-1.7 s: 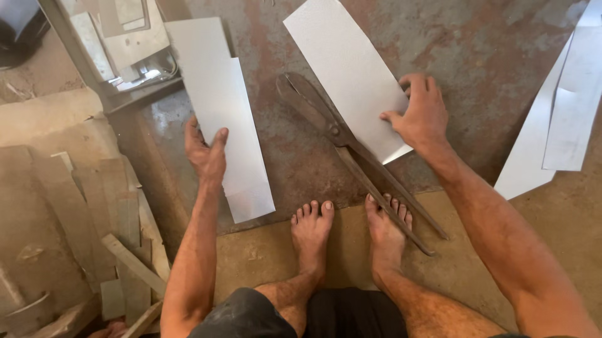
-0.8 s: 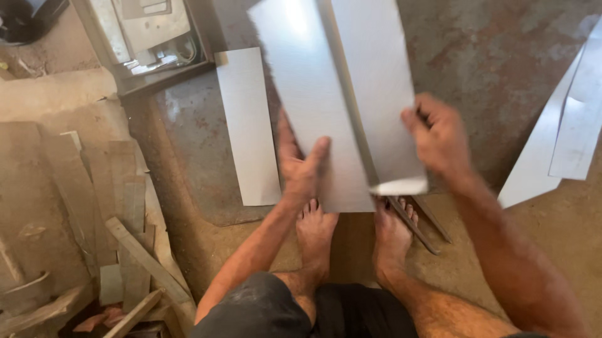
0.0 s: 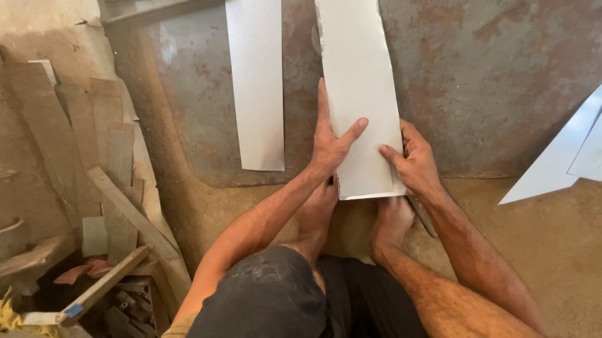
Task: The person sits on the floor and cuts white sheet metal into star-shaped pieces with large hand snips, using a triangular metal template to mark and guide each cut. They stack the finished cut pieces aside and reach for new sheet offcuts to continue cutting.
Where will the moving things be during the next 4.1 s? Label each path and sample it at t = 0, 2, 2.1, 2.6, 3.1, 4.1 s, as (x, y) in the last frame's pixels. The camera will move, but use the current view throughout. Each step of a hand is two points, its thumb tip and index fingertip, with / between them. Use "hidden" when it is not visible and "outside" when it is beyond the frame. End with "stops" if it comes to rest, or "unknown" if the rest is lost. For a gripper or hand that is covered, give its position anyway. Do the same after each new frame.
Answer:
large hand snips: (423, 218) (400, 148) (399, 143) (394, 146) (392, 147) (387, 144)
white metal sheet with rough edge: (359, 94) (326, 8) (330, 17) (338, 27) (339, 28) (335, 20)
white metal sheet with bent corner: (388, 183) (357, 32) (362, 45) (379, 45) (381, 47) (384, 61)
left hand: (361, 120)/(321, 80) outside outside (329, 4)/outside (326, 6)/outside (338, 22)/outside
right hand: (380, 147)/(386, 123) (435, 254)/(430, 250) (424, 258)/(424, 254) (414, 258)/(412, 248) (415, 250)/(420, 246) (409, 245)/(409, 244)

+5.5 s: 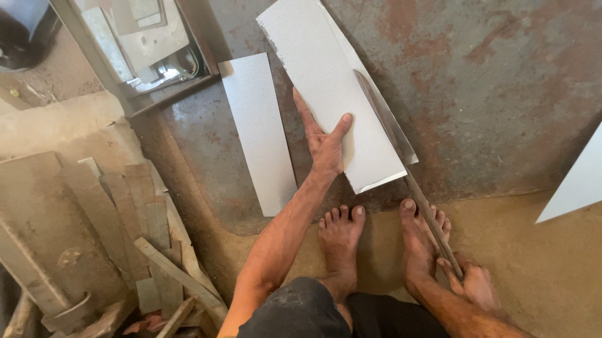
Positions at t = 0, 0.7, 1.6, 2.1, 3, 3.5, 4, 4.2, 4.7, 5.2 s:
large hand snips: (409, 178) (410, 177) (418, 187) (417, 195) (419, 199) (379, 141) (367, 140) stops
white metal sheet with rough edge: (331, 94) (331, 98) (331, 101) (325, 97) (337, 108) (251, 122) (272, 124) (273, 126) (270, 145) (270, 126)
white metal sheet with bent corner: (388, 177) (388, 183) (389, 189) (385, 187) (390, 208) (285, 230) (291, 227) (288, 226) (295, 236) (293, 247)
thin tapered metal strip: (403, 141) (391, 117) (386, 110) (381, 110) (373, 98) (375, 102) (374, 102) (391, 93) (420, 91) (549, 104)
left hand: (350, 117)/(296, 89) (347, 119)/(293, 93) (333, 104)/(285, 78) (327, 90)/(274, 64) (338, 108)/(286, 80) (265, 140)/(212, 98) (300, 145)/(235, 128) (295, 144)/(235, 126) (273, 139)/(253, 128) (265, 124)/(248, 109)
right hand: (443, 262)/(449, 265) (438, 255)/(441, 246) (432, 238)/(440, 218) (427, 235)/(433, 222) (416, 217)/(427, 206) (431, 251)/(450, 244) (386, 135)/(403, 127) (394, 129)/(412, 123) (399, 111)/(422, 111) (579, 25)/(597, 27)

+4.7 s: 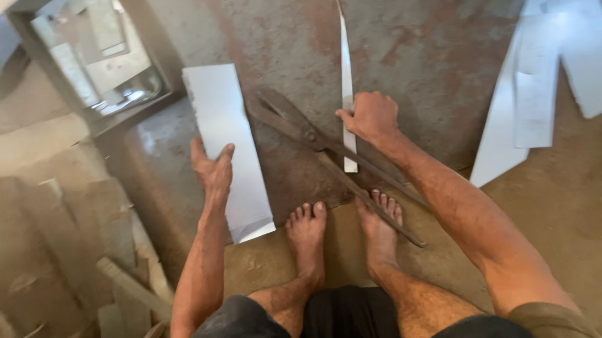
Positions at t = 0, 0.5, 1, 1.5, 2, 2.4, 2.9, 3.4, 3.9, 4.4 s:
orange triangular template: hidden hidden (226, 149) (232, 139) (240, 156) (248, 152) (256, 148) (297, 152) (303, 160) (303, 161)
white metal sheet with rough edge: (229, 150) (223, 126) (386, 79) (481, 88) (500, 81) (489, 65) (475, 59) (372, 144) stops
white metal sheet with bent corner: (256, 231) (249, 233) (352, 188) (558, 100) (423, 91) stops
thin tapered metal strip: (347, 89) (438, 88) (479, 15) stops
left hand: (231, 144)/(211, 136) (217, 123)/(202, 113) (360, 160)/(351, 122) (243, 154)/(217, 135) (234, 155)/(225, 145) (242, 152)/(235, 143) (247, 148)/(244, 140) (287, 153)/(286, 152) (299, 183)/(290, 166) (297, 182)/(291, 171)
right hand: (339, 112)/(359, 112) (450, 31)/(462, 31) (411, 81)/(413, 67) (441, 124)/(457, 56) (472, 70)/(498, 56) (509, 35)/(515, 39) (501, 34)/(501, 42) (337, 132)/(337, 122) (328, 179)/(325, 159) (327, 180)/(323, 163)

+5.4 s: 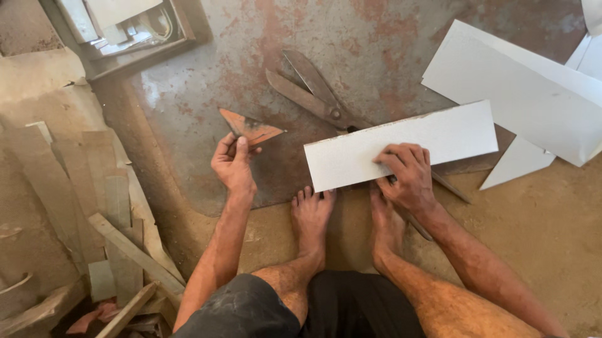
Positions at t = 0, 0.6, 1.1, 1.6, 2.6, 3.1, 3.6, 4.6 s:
orange triangular template: (249, 129) (270, 133) (278, 133) (273, 128) (302, 116) (318, 143) (325, 144) (323, 143)
white metal sheet with rough edge: (403, 146) (397, 141) (399, 142) (398, 143) (388, 136) (395, 147) (403, 145) (404, 145)
left hand: (242, 139)/(240, 133) (261, 140)/(260, 133) (266, 141)/(265, 134) (261, 137)/(262, 131) (290, 121)/(284, 111) (310, 158)/(301, 138) (313, 162)/(306, 142) (327, 150)/(310, 118)
right hand: (380, 174)/(378, 160) (365, 178)/(372, 154) (352, 186)/(353, 145) (361, 183)/(353, 146) (343, 159)/(352, 112) (342, 170)/(341, 145) (349, 172)/(346, 152) (350, 168)/(345, 149)

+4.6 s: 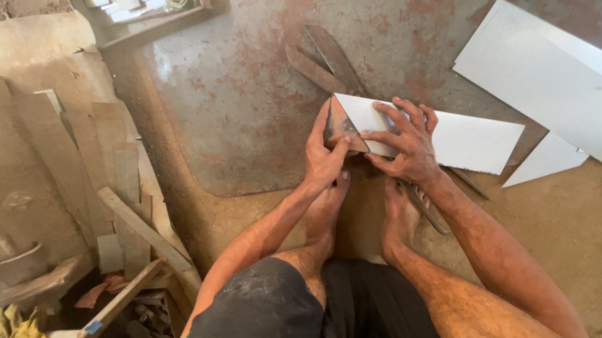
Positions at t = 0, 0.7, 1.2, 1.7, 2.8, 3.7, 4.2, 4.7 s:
large hand snips: (343, 84) (343, 84) (343, 84) (366, 107) (384, 131) (382, 131) (375, 132) (371, 128)
orange triangular template: (342, 130) (341, 131) (343, 130) (310, 67) (326, 51) (324, 49) (324, 53) (334, 84)
white metal sheet with rough edge: (428, 136) (426, 137) (428, 135) (400, 68) (418, 63) (419, 64) (414, 71) (428, 95)
left hand: (346, 138)/(330, 102) (339, 155)/(318, 113) (346, 137)/(330, 103) (314, 68)/(292, 28) (328, 52)/(315, 13) (328, 55)/(311, 16) (326, 55)/(310, 16) (338, 89)/(322, 51)
right hand: (368, 158)/(365, 137) (367, 158)/(366, 139) (369, 158)/(365, 139) (453, 186)/(464, 173) (385, 187)/(411, 176) (431, 248)/(436, 236) (422, 235)/(429, 241) (425, 236)/(430, 235)

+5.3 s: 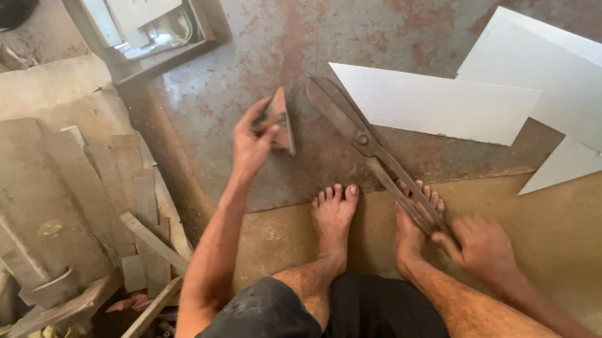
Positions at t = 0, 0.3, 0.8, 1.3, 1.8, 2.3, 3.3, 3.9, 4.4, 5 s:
large hand snips: (365, 141) (348, 124) stops
orange triangular template: (278, 122) (260, 124) (314, 131) (349, 156) (348, 157) (347, 157) (346, 157) (347, 157) (343, 163) (344, 163)
white metal sheet with rough edge: (440, 105) (433, 101) (428, 120) (424, 117) (428, 111) stops
small white metal triangle: (290, 136) (274, 131) (267, 133) stops
left hand: (277, 126)/(269, 98) (255, 131)/(245, 117) (302, 137)/(291, 125) (326, 173)/(320, 145) (320, 167)/(319, 149) (320, 168)/(318, 149) (337, 170)/(331, 148) (348, 152)/(354, 148) (343, 158)/(350, 153) (341, 158)/(350, 151)
right hand: (435, 234)/(456, 231) (405, 135)/(418, 75) (389, 119)/(398, 118) (367, 179)/(375, 157) (369, 181)/(370, 160) (368, 181)/(370, 159) (369, 181)/(371, 160) (371, 186)/(372, 159) (360, 152)/(346, 145) (353, 152)/(347, 145)

